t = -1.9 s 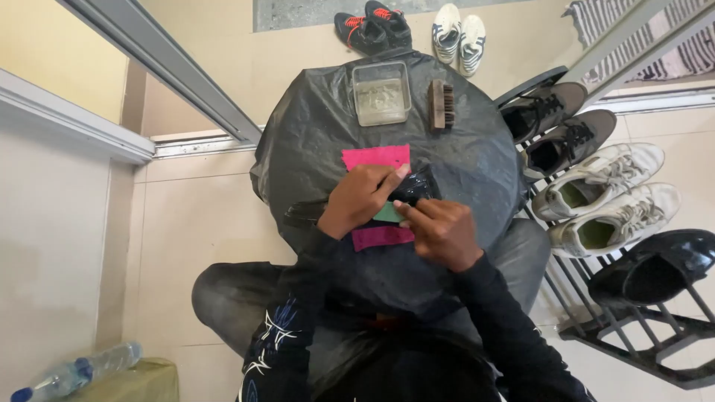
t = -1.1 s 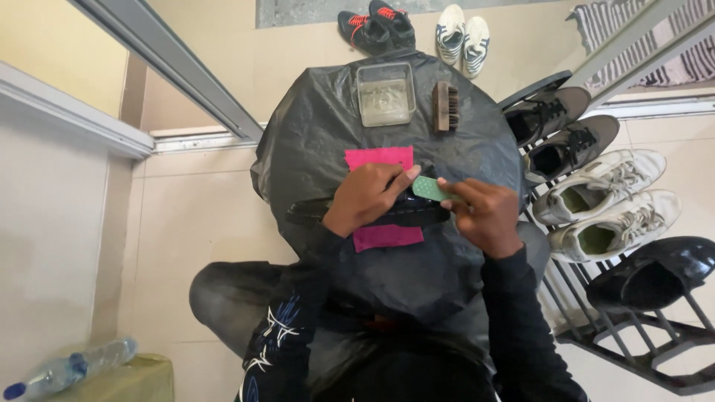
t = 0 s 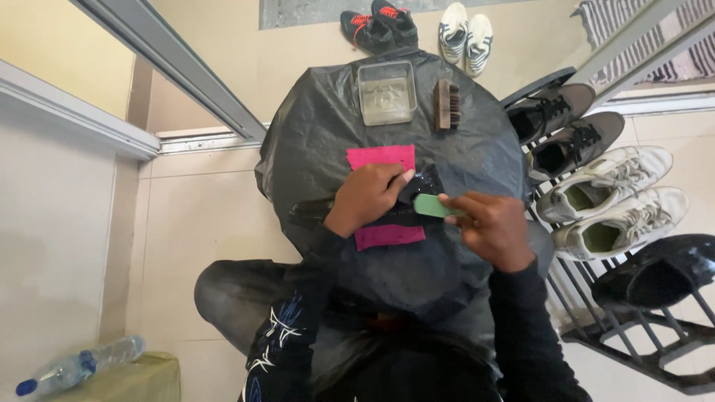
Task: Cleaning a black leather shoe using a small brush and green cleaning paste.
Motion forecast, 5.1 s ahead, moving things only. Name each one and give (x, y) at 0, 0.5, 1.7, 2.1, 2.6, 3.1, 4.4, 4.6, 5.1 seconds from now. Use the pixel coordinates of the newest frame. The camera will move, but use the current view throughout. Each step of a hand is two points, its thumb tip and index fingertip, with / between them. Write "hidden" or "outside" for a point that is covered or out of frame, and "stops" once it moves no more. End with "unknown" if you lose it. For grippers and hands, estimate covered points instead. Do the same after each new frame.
small green brush: (437, 207) (443, 205) (393, 207) (394, 203) (405, 195) (400, 198) (451, 202) (451, 201) (447, 185)
left hand: (406, 173)/(397, 191) (408, 169)/(393, 192) (399, 164)/(389, 191) (396, 160)/(387, 194) (401, 157)/(393, 194) (396, 160)/(392, 193) (401, 181)/(399, 186) stops
right hand: (443, 214)/(446, 208) (452, 215)/(452, 204) (401, 210)/(391, 207) (406, 209)/(393, 202) (421, 205)/(414, 203) (415, 204)/(411, 201) (450, 215)/(455, 198) (448, 210)/(453, 195) (453, 198)/(454, 184)

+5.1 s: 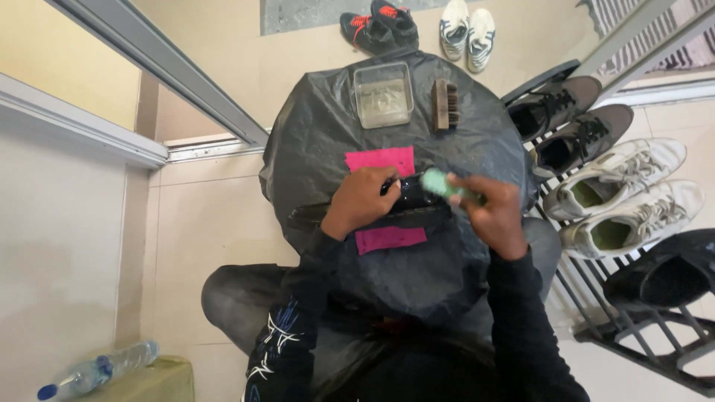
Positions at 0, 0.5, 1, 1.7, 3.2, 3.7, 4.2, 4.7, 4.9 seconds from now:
black leather loafer: (378, 203) (377, 203) (377, 204) (378, 204) (378, 207) (381, 207) (374, 212) (383, 223) (392, 234)
small green brush: (446, 186) (437, 182) (438, 187) (425, 197) (452, 221) (389, 236) (462, 219) (485, 142) (418, 96)
left hand: (400, 180)/(395, 189) (399, 181)/(393, 191) (395, 184)/(397, 192) (393, 183)/(399, 192) (390, 192)/(396, 196) (396, 191)/(396, 195) (401, 198)/(399, 199) (421, 226)/(414, 219) (401, 236)/(398, 235)
right hand: (452, 199)/(453, 185) (437, 195)/(445, 180) (443, 201)/(447, 186) (427, 205)/(429, 192) (454, 235)/(460, 227) (400, 246)/(393, 232) (464, 232)/(472, 221) (480, 158)/(488, 139) (423, 108)/(424, 92)

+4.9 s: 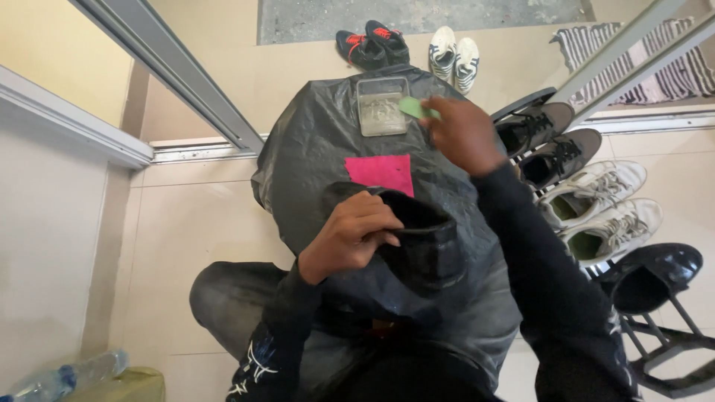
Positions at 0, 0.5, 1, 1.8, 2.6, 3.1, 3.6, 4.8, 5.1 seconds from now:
black leather loafer: (398, 231) (387, 242) (392, 246) (398, 249) (400, 248) (396, 247) (388, 245) (390, 253) (389, 251)
small green brush: (418, 109) (396, 105) (469, 242) (445, 251) (438, 250) (446, 251) (435, 274) (438, 263) (429, 285)
left hand: (406, 233)/(403, 232) (387, 255)/(401, 224) (415, 239)/(407, 240) (415, 230)/(412, 243) (410, 221)/(404, 251) (394, 218)/(387, 252) (382, 221)/(377, 252) (387, 236)/(380, 264) (383, 235)/(370, 259)
right hand: (422, 121)/(423, 106) (405, 115)/(408, 106) (476, 255)/(476, 236) (459, 262)/(453, 251) (460, 265)/(453, 252) (454, 271)/(460, 255) (493, 323)/(450, 283) (438, 268)/(444, 260) (436, 298)/(440, 285)

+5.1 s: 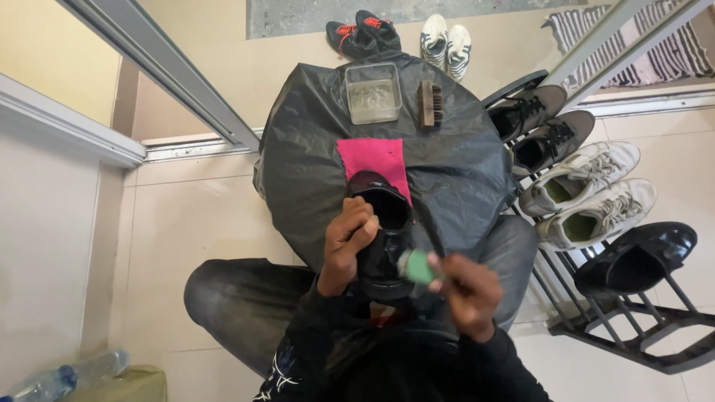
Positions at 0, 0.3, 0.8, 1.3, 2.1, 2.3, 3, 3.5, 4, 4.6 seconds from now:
black leather loafer: (381, 234) (386, 235) (391, 226) (370, 176) (380, 188) (378, 187) (411, 170) (403, 178) (408, 182) (418, 186)
small green brush: (423, 268) (416, 265) (471, 232) (514, 226) (375, 87) (370, 102) (426, 180) (426, 162) (401, 226) (398, 243)
left hand: (374, 219)/(362, 243) (388, 222)/(370, 244) (409, 228)/(400, 253) (436, 162)/(429, 164) (441, 204)/(433, 192) (401, 209)/(392, 200) (402, 159)/(394, 180) (374, 170)/(415, 163) (373, 173)/(416, 166) (401, 168)/(434, 158)
right hand: (430, 282)/(434, 268) (439, 278)/(428, 265) (471, 242)/(480, 231) (510, 236)/(525, 227) (387, 97)/(390, 93) (382, 92)/(388, 104) (445, 194)/(433, 172) (440, 177)/(431, 158) (449, 265)/(412, 221) (414, 251)/(407, 237)

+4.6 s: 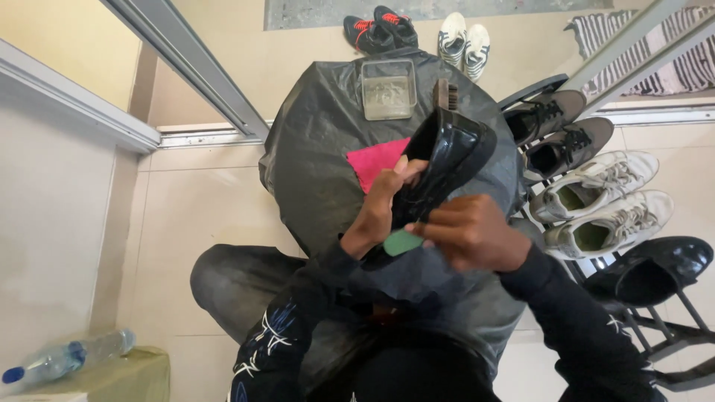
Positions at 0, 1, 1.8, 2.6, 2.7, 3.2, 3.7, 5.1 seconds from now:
black leather loafer: (430, 184) (423, 188) (409, 188) (402, 184) (403, 182) (409, 174) (383, 172) (396, 184)
small green brush: (407, 240) (422, 225) (409, 223) (425, 177) (452, 139) (424, 178) (471, 133) (389, 140)
left hand: (413, 165)/(447, 157) (397, 170)/(436, 159) (376, 175)/(413, 159) (411, 209)/(409, 152) (410, 208)/(412, 153) (407, 204)/(414, 156) (389, 193)/(432, 175) (343, 209)/(350, 155)
right hand: (422, 249)/(416, 235) (433, 237)/(437, 223) (457, 259)/(423, 219) (443, 187)/(441, 175) (461, 152)/(464, 136) (446, 188)/(438, 177) (475, 147)/(477, 130) (404, 144)/(398, 132)

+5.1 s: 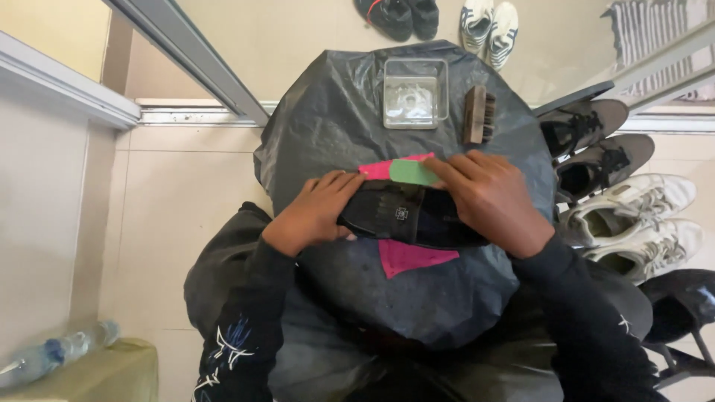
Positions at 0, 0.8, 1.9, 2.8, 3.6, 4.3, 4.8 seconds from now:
small green brush: (417, 173) (427, 215) (408, 186) (388, 231) (371, 227) (363, 204) (348, 216)
left hand: (353, 238)/(364, 175) (364, 242)/(379, 179) (365, 243)/(380, 178) (356, 240)/(373, 178) (358, 241)/(377, 179) (334, 234)/(360, 163) (318, 216)/(359, 163)
right hand: (435, 180)/(429, 165) (443, 212)/(446, 210) (428, 188)/(425, 186) (419, 236)/(410, 235) (395, 243)/(386, 238) (388, 217)/(378, 207) (376, 226)/(363, 217)

